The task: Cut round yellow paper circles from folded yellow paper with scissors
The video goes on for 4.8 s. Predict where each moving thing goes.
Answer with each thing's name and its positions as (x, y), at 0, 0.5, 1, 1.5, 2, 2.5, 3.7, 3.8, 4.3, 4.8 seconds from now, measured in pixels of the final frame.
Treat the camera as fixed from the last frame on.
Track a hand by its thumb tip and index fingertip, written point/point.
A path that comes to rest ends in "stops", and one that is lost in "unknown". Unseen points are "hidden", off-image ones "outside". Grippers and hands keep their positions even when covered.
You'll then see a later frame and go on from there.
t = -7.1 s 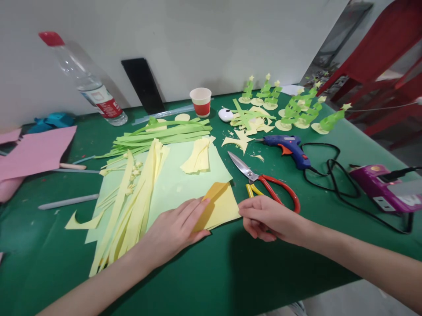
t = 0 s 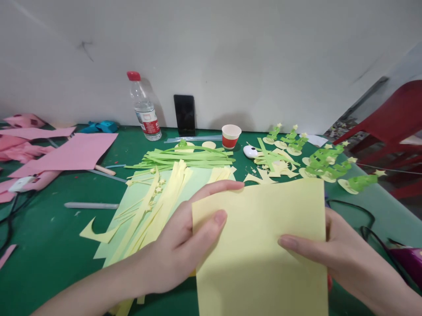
pale yellow paper sheet: (261, 255) (261, 253) (253, 245) (244, 231) (243, 224) (272, 255) (255, 307) (243, 303) (234, 289) (230, 292)
right hand: (271, 240)/(264, 217) (270, 239)/(265, 221) (289, 223)/(289, 226) (277, 211)/(257, 185) (295, 180)/(274, 181) (292, 202)/(294, 220) (261, 265)/(298, 260) (275, 262)/(313, 261) (254, 243)/(252, 242) (240, 239)/(266, 249)

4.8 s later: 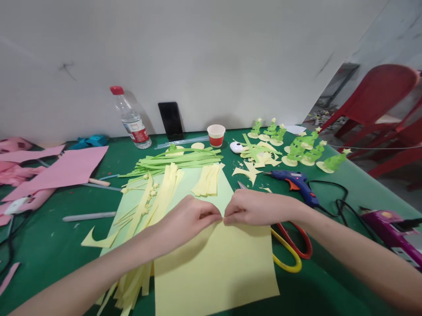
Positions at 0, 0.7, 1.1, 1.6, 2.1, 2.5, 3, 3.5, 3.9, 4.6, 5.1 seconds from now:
pale yellow paper sheet: (218, 265) (236, 255) (233, 253) (237, 244) (233, 244) (230, 244) (239, 223) (241, 227) (242, 232) (197, 218) (214, 237)
left hand: (219, 218)/(222, 229) (211, 204)/(213, 206) (223, 216)/(224, 220) (204, 207)/(208, 213) (182, 183)/(186, 186) (225, 210)/(230, 216) (198, 192)/(204, 199) (217, 206)/(218, 205) (221, 207)/(226, 217) (184, 186)/(184, 195) (206, 202)/(208, 216)
right hand: (225, 223)/(245, 226) (244, 218)/(263, 228) (234, 214)/(246, 228) (241, 211)/(242, 224) unknown

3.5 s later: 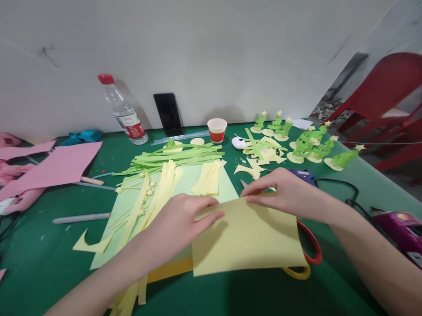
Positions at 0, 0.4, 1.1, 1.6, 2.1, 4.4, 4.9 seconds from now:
pale yellow paper sheet: (247, 235) (248, 242) (198, 227) (218, 250) (193, 244) (227, 215) (225, 216)
left hand: (220, 211)/(220, 209) (224, 213)/(230, 223) (181, 190)/(182, 200) (207, 209)/(210, 225) (185, 205)/(186, 214) (169, 166)/(163, 179) (223, 220)/(234, 203)
right hand: (247, 198)/(242, 206) (233, 209)/(230, 219) (284, 154)/(285, 160) (216, 206)/(215, 216) (261, 189)/(263, 198) (247, 209)/(236, 213) (240, 198)/(226, 201)

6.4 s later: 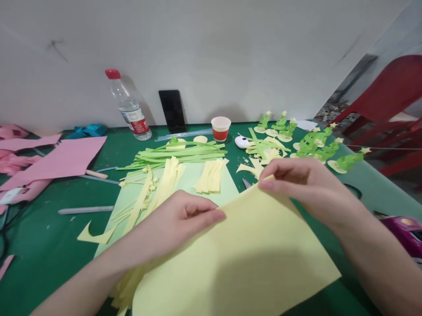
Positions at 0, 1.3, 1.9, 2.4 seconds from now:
pale yellow paper sheet: (241, 259) (221, 249) (242, 235) (250, 233)
left hand: (227, 214)/(209, 240) (213, 211)/(211, 228) (210, 202)/(209, 212) (225, 196)/(228, 193)
right hand: (254, 185)/(261, 193) (236, 205)/(234, 208) (253, 201)/(253, 217) (252, 198)/(250, 208)

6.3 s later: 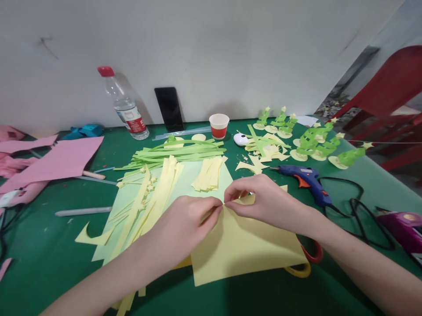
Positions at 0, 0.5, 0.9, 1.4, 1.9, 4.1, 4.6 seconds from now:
pale yellow paper sheet: (245, 239) (244, 238) (216, 223) (218, 201) (248, 208) (283, 201) (226, 206)
left hand: (215, 209)/(222, 219) (219, 212)/(223, 224) (202, 199)/(203, 207) (190, 205)/(193, 206) (213, 246)/(225, 228) (215, 195)/(226, 190) (202, 198)/(196, 210)
right hand: (230, 203)/(228, 210) (229, 208)/(227, 216) (258, 185)/(260, 194) (279, 158)/(273, 157) (232, 220)/(228, 229) (279, 149)/(265, 154) (277, 180)/(268, 169)

